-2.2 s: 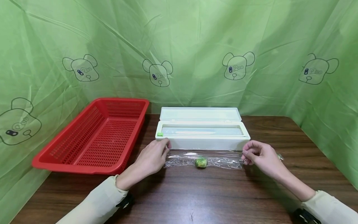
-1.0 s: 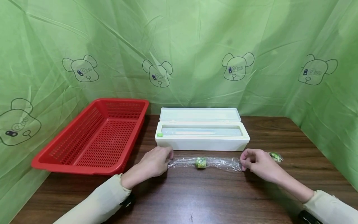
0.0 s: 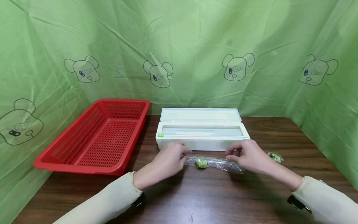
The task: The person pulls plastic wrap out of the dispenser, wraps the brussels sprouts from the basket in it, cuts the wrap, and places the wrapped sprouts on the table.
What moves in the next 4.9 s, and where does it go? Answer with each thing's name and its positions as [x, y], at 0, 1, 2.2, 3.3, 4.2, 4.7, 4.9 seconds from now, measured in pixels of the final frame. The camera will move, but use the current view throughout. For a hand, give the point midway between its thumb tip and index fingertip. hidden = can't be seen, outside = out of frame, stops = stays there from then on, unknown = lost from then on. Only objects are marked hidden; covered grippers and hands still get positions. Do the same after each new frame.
brussels sprout in plastic wrap: [201, 163] [201, 161] [205, 171] [205, 172] [205, 174] [206, 176] [206, 177]
left hand: [187, 158] [190, 163] [194, 167] [198, 172] [195, 174] [200, 170] [201, 171]
right hand: [226, 159] [209, 165] [213, 187] [218, 190] [205, 168] [207, 176] [209, 176]

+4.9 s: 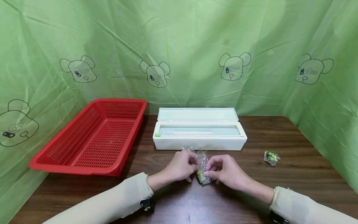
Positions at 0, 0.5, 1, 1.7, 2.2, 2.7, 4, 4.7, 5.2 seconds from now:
left hand: [198, 170] [200, 167] [201, 167] [202, 175] [204, 179] [205, 176] [199, 178] [204, 189] [203, 180]
right hand: [206, 176] [208, 177] [208, 174] [202, 164] [201, 163] [204, 163] [207, 185] [204, 186] [208, 183]

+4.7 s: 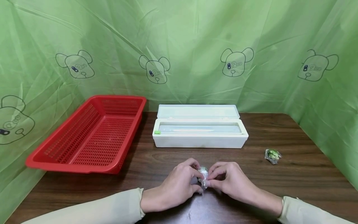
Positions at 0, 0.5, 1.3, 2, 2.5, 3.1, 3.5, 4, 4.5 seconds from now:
brussels sprout in plastic wrap: [204, 177] [204, 175] [205, 178] [204, 177] [203, 177] [203, 176] [204, 177] [203, 167] [204, 169]
left hand: [204, 188] [204, 179] [204, 176] [204, 174] [203, 178] [202, 173] [201, 173] [201, 170] [203, 173]
right hand: [204, 185] [209, 182] [204, 176] [202, 176] [202, 177] [203, 175] [204, 171] [205, 169] [203, 171]

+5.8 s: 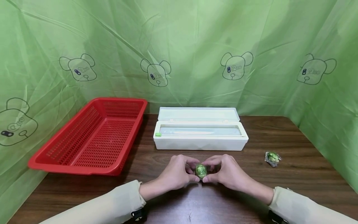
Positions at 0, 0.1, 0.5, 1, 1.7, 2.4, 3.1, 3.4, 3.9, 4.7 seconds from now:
brussels sprout in plastic wrap: [273, 159] [273, 159] [273, 159] [273, 159] [273, 159] [273, 159] [268, 161] [261, 162] [249, 165] [228, 172]
left hand: [200, 174] [197, 173] [195, 174] [205, 165] [257, 164] [262, 164] [261, 164] [256, 162] [245, 159] [210, 152]
right hand: [201, 175] [199, 174] [199, 174] [213, 170] [268, 161] [278, 158] [270, 161] [263, 162] [249, 165] [227, 172]

